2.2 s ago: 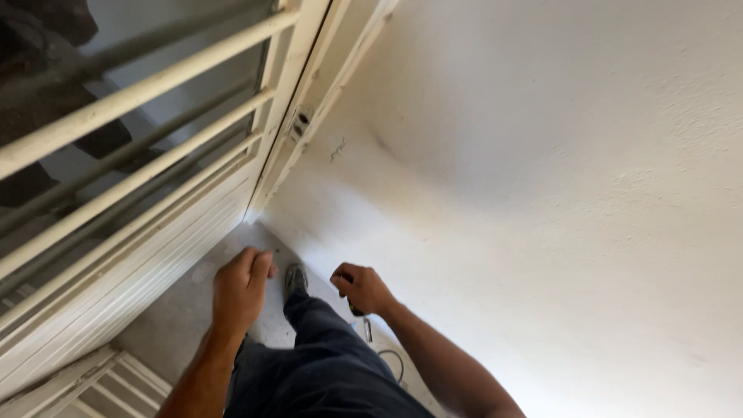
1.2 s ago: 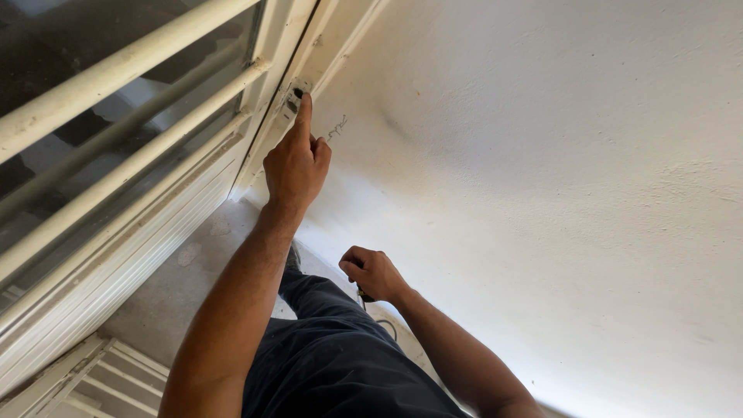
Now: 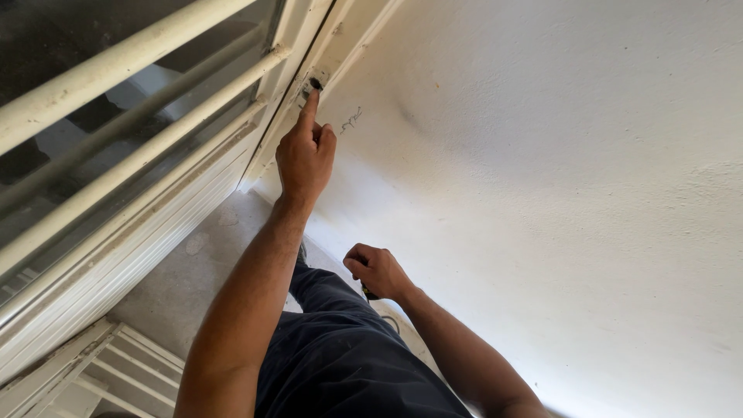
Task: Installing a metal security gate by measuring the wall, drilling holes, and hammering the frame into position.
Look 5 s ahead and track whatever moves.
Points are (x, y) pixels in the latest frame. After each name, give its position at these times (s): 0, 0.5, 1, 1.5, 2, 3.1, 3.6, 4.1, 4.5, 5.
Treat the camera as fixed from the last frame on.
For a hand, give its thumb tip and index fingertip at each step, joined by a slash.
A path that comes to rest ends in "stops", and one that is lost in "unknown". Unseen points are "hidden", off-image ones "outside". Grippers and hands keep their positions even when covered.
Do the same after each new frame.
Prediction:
white barred metal security gate: (116, 377) (116, 377) (116, 377) (116, 377) (116, 377) (116, 377) (183, 395) outside (374, 341) (240, 231)
yellow and black tape measure: (370, 291) (372, 294) (371, 292) (373, 293) (371, 293) (408, 329) (415, 336) (430, 321) (425, 303) hidden
brass keys: hidden hidden hidden hidden hidden hidden hidden hidden (381, 268) (322, 149)
left hand: (325, 130)/(314, 94) (329, 129)/(317, 92) (327, 136)/(315, 102) (321, 125)/(312, 90) (332, 160)/(328, 144) unknown
right hand: (348, 262)/(345, 265) (351, 264)/(348, 267) (350, 263)/(347, 266) (351, 263)/(348, 266) (350, 264)/(347, 266) (375, 337)/(369, 327) (385, 347)/(374, 335) (412, 309)/(400, 304) (414, 277)/(407, 275) (315, 162)/(323, 145)

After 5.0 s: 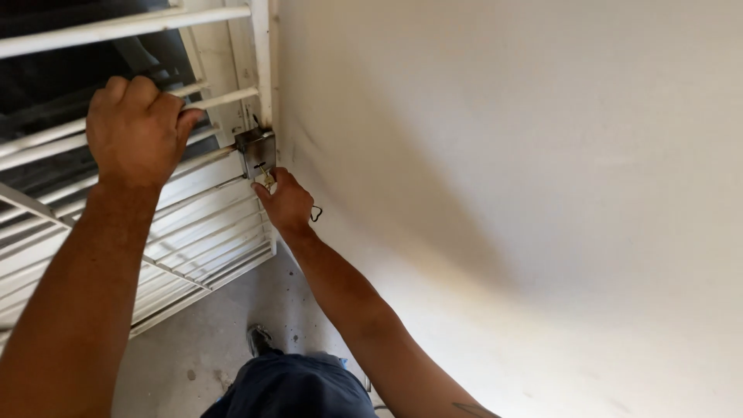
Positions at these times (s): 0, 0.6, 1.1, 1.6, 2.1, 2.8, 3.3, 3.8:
white barred metal security gate: (145, 203) (158, 185) (153, 177) (148, 169) (133, 186) (133, 186) (133, 195) (130, 192)
brass keys: (268, 178) (254, 162) stops
left hand: (203, 121)/(172, 113) (179, 87)/(142, 93) (178, 82)/(141, 89) (206, 112)/(205, 129) (207, 137)/(183, 146) stops
right hand: (258, 186)/(273, 177) (250, 170)/(260, 160) (246, 158)/(258, 168) (245, 155)/(257, 168) (248, 156)/(257, 171) (250, 154)/(255, 170) (251, 154)/(255, 171) (252, 155)/(245, 171)

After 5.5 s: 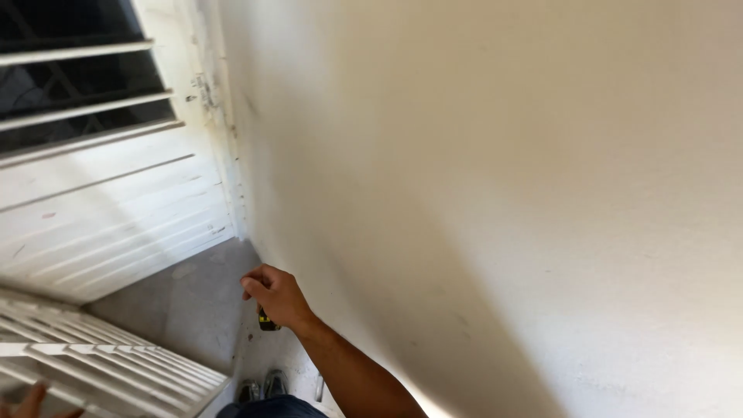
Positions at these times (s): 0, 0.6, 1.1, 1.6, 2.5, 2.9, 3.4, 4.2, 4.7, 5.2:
yellow and black tape measure: (267, 318) (223, 329) (220, 282) (194, 239) (217, 236) (220, 239) (217, 241) (214, 245) stops
right hand: (247, 281)/(243, 283) (185, 299)/(184, 301) (199, 250)/(198, 255) (188, 208)/(185, 215) (210, 211)/(207, 216) (211, 214)/(210, 218) (210, 216)/(207, 220) (207, 218)/(205, 223) stops

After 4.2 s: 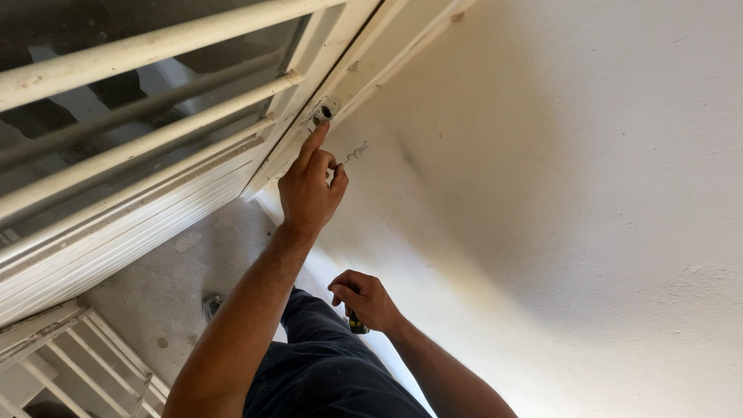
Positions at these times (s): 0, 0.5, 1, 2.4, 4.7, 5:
yellow and black tape measure: (358, 323) (356, 322) (356, 324) (371, 415) outside outside
left hand: (337, 163)/(331, 167) (339, 158)/(331, 159) (338, 159)/(333, 159) (296, 315)/(288, 321) unknown
right hand: (336, 287)/(330, 289) (335, 287)/(328, 290) (334, 288)/(328, 291) (336, 367)/(330, 361) outside outside

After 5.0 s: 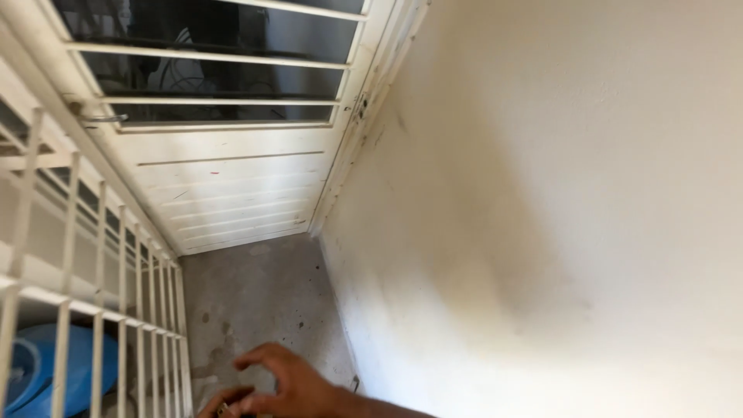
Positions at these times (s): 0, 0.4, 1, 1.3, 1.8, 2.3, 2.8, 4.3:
gray and red power drill: hidden hidden outside outside outside outside outside (318, 183)
right hand: (240, 399)/(229, 375) outside outside outside outside outside outside (296, 240)/(339, 217)

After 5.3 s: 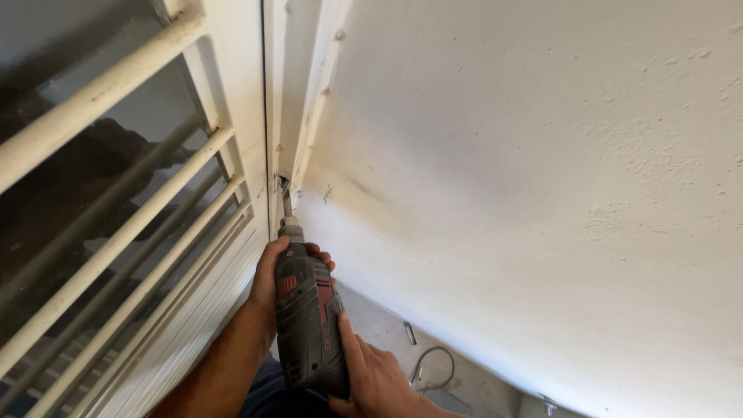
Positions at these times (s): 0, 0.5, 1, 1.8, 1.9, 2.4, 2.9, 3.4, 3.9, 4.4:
gray and red power drill: (309, 313) (311, 304) (327, 292) (334, 282) (334, 279) (334, 277) (340, 275) (344, 271) (349, 273) (338, 278)
left hand: (289, 236)/(313, 249) (284, 226)/(316, 239) (291, 218)/(321, 228) (286, 215)/(325, 220) (285, 215)/(322, 219) stops
right hand: (334, 396)/(345, 312) (333, 391)/(338, 301) (356, 373)/(357, 279) (371, 360)/(358, 264) (371, 359)/(356, 262) (376, 355)/(355, 256) (381, 341)/(358, 249) (386, 336)/(363, 244) (393, 338)/(370, 246) (380, 341)/(357, 249)

